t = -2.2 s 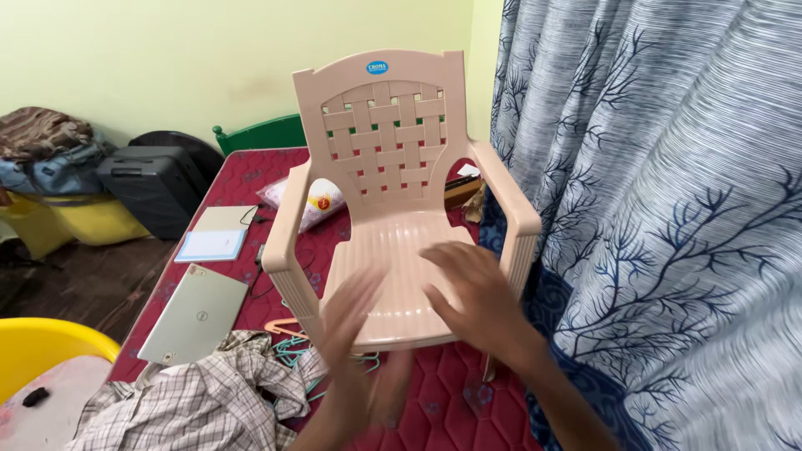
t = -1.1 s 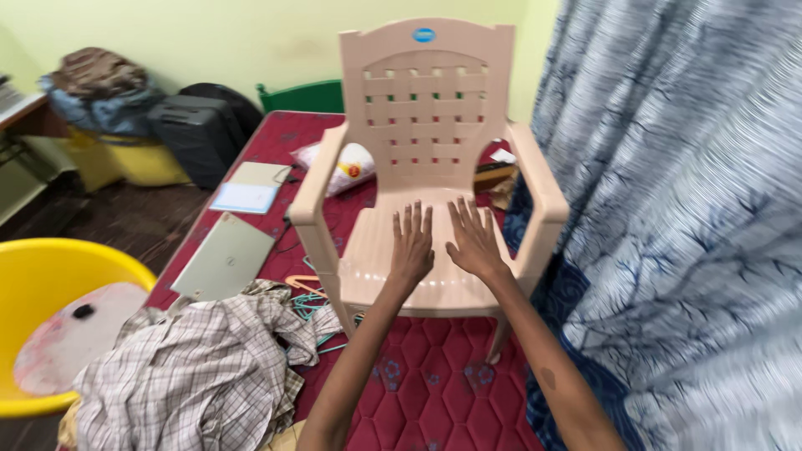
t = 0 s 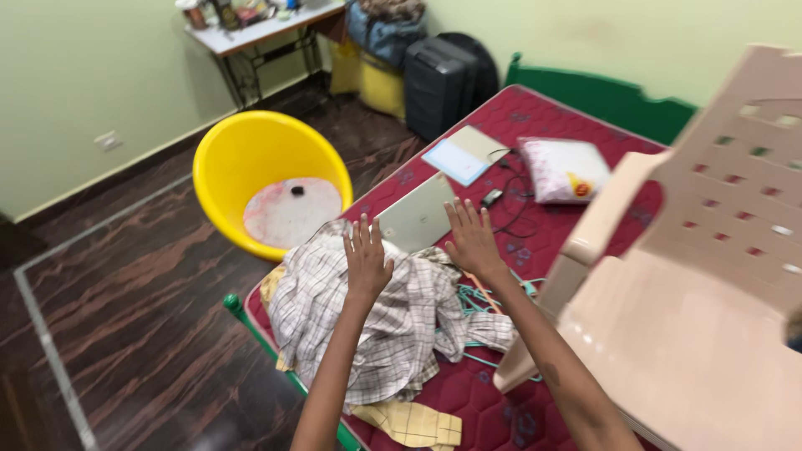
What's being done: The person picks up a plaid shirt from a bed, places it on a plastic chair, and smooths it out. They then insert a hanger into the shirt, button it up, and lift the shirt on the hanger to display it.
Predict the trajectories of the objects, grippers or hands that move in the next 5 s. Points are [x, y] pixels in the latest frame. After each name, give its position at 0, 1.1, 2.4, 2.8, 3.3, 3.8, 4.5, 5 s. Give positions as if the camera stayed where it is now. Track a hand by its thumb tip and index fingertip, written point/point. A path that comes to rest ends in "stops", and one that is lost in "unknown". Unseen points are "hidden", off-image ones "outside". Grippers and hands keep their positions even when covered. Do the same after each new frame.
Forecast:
white plaid shirt: [382, 319] [382, 292] [419, 293] [457, 338] [449, 343] [433, 362] [446, 378] [530, 372]
left hand: [393, 259]/[373, 219] [357, 295]/[333, 271] [407, 224]/[395, 203] [448, 252]/[444, 240] [455, 216]/[448, 215] [464, 228]/[474, 227] [451, 232]/[447, 242] [497, 276]/[501, 267]
right hand: [448, 242]/[450, 201] [417, 278]/[430, 248] [462, 207]/[455, 202] [493, 252]/[484, 247] [493, 314]/[484, 267] [485, 268]/[469, 234] [530, 302]/[531, 268] [671, 310]/[685, 309]

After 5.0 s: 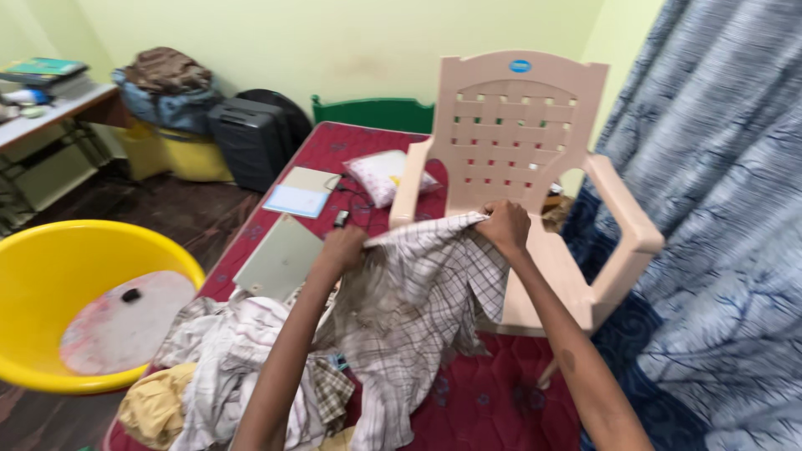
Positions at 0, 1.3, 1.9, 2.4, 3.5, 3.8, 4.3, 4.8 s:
white plaid shirt: [407, 307] [524, 280] [538, 256] [511, 277] [495, 291] [491, 297] [501, 288] [505, 284]
left hand: [360, 253]/[361, 245] [449, 189]/[445, 184] [461, 170]/[459, 157] [464, 188]/[467, 170] [434, 274]/[430, 267] [439, 287]/[431, 275] [443, 243]/[438, 244] [460, 199]/[457, 190]
right hand: [474, 221]/[481, 218] [634, 215]/[623, 217] [616, 181]/[656, 147] [574, 220]/[557, 191] [464, 268]/[481, 256] [487, 267]/[496, 269] [546, 238]/[551, 245] [545, 249]/[546, 254]

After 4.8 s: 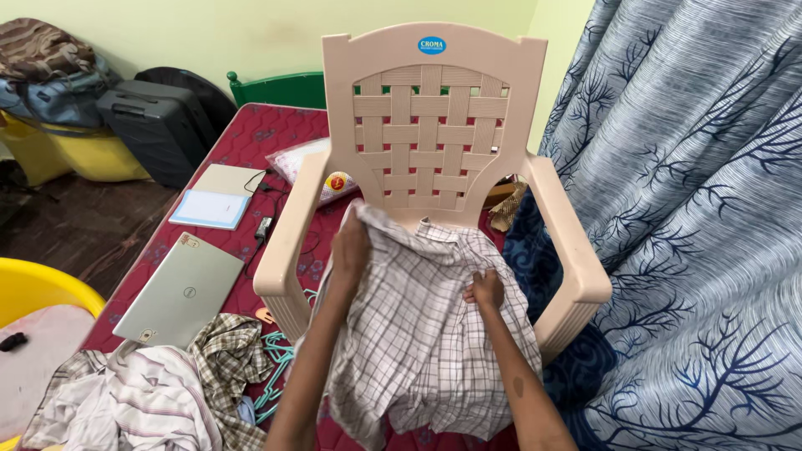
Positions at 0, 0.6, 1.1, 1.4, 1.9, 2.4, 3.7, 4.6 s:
left hand: [358, 226]/[355, 212] [318, 274]/[315, 275] [311, 243]/[308, 238] [363, 222]/[365, 213] [336, 261]/[333, 261] [400, 268]/[399, 255] [397, 232]/[390, 236] [365, 306]/[358, 283]
right hand: [475, 271]/[476, 277] [470, 275]/[478, 274] [449, 281]/[455, 281] [448, 278]/[455, 280] [446, 281]/[453, 282] [456, 268]/[453, 267] [443, 241]/[443, 244] [383, 291]/[377, 291]

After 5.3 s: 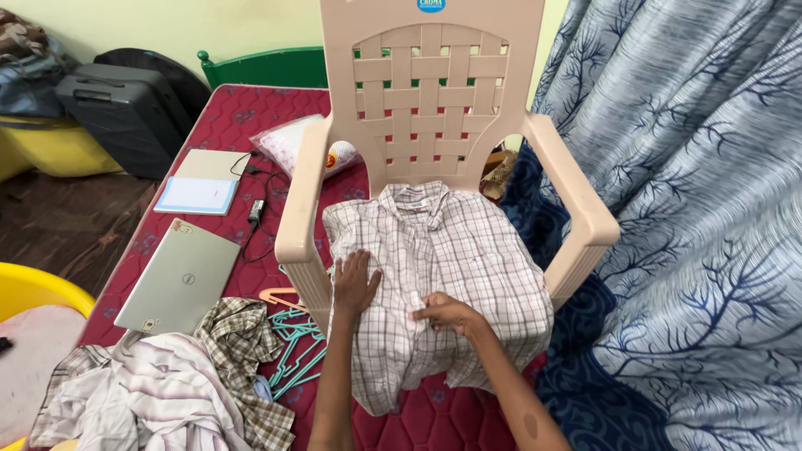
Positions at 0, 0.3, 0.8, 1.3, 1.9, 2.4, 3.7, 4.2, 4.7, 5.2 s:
left hand: [378, 271]/[365, 251] [376, 272]/[366, 256] [375, 273]/[370, 255] [382, 256]/[370, 247] [391, 234]/[375, 215] [395, 237]/[385, 212] [415, 242]/[404, 247] [466, 310]/[454, 306] [467, 317]/[454, 312] [454, 317]/[443, 309]
right hand: [411, 316]/[418, 311] [412, 346]/[426, 311] [441, 355]/[439, 342] [428, 271]/[436, 274] [401, 187]/[404, 181] [444, 211]/[436, 210] [462, 234]/[460, 222] [547, 300]/[561, 301] [550, 311]/[544, 314] [549, 315]/[543, 314]

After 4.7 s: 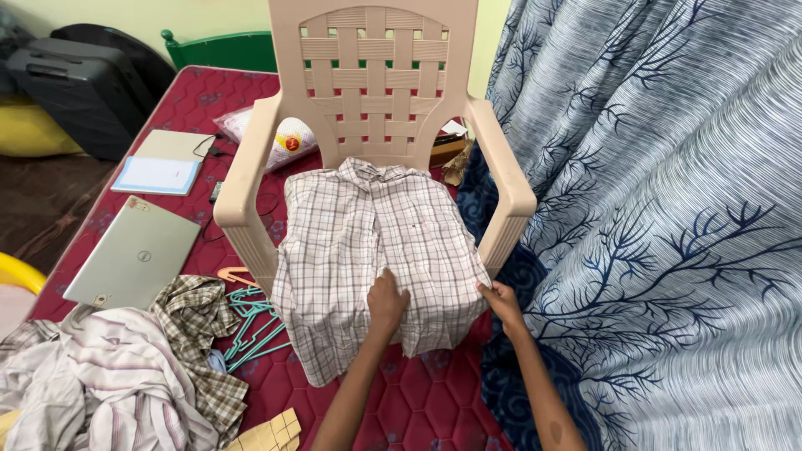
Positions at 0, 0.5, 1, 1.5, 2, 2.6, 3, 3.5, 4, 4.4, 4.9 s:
orange plastic hanger: [237, 276] [237, 276] [237, 276] [237, 276] [237, 276] [237, 276] [256, 274] [236, 283] [177, 261] [140, 237] [265, 214]
left hand: [404, 289]/[393, 285] [390, 288]/[380, 281] [385, 294]/[370, 279] [353, 304]/[348, 275] [217, 235]/[217, 222] [165, 335]/[160, 321] [182, 348]/[177, 334] [184, 351]/[180, 338] [176, 343]/[169, 331] [156, 263]/[132, 239] [283, 229]/[289, 211]
right hand: [477, 282]/[474, 287] [477, 287]/[474, 286] [475, 289]/[492, 270] [371, 283]/[374, 263] [259, 251]/[252, 232] [227, 297]/[229, 274] [260, 292]/[266, 276] [251, 320]/[251, 298] [197, 311]/[197, 303] [196, 311]/[189, 297] [336, 268]/[333, 257]

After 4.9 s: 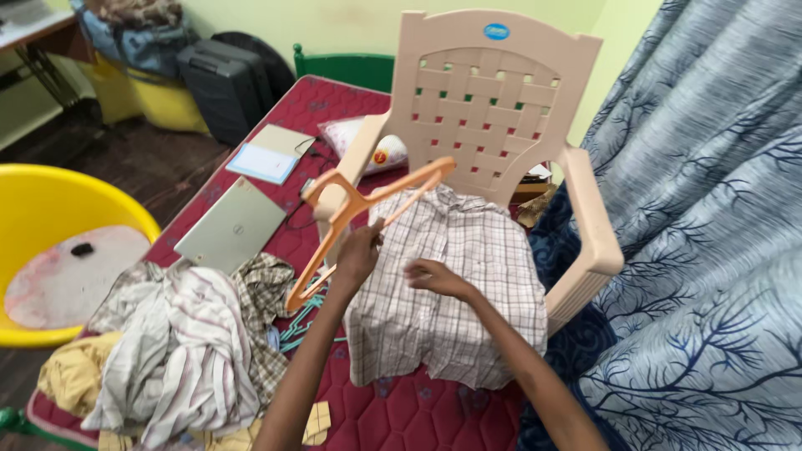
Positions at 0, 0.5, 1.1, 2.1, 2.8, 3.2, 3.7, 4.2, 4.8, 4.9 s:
white plaid shirt: [445, 286] [445, 286] [444, 284] [445, 269] [439, 280] [446, 280] [443, 277] stops
orange plastic hanger: [361, 219] [399, 207] [399, 202] [436, 202] [450, 199] [460, 216] [458, 212] [457, 214] [457, 206] [457, 206]
left hand: [372, 236]/[381, 221] [403, 228]/[413, 215] [402, 223]/[412, 212] [447, 226]/[450, 225] [442, 234]/[431, 225] [405, 205]/[410, 208] [433, 209]/[436, 209] [444, 242]/[441, 230] [443, 244]/[444, 227] [440, 242]/[438, 225]
right hand: [409, 283]/[407, 271] [476, 246]/[474, 241] [459, 225]/[467, 224] [456, 223]/[455, 205] [478, 216]/[475, 215] [488, 232]/[487, 230] [478, 228]/[474, 230] [471, 206]/[473, 202] [467, 180]/[471, 180] [466, 182]/[467, 186]

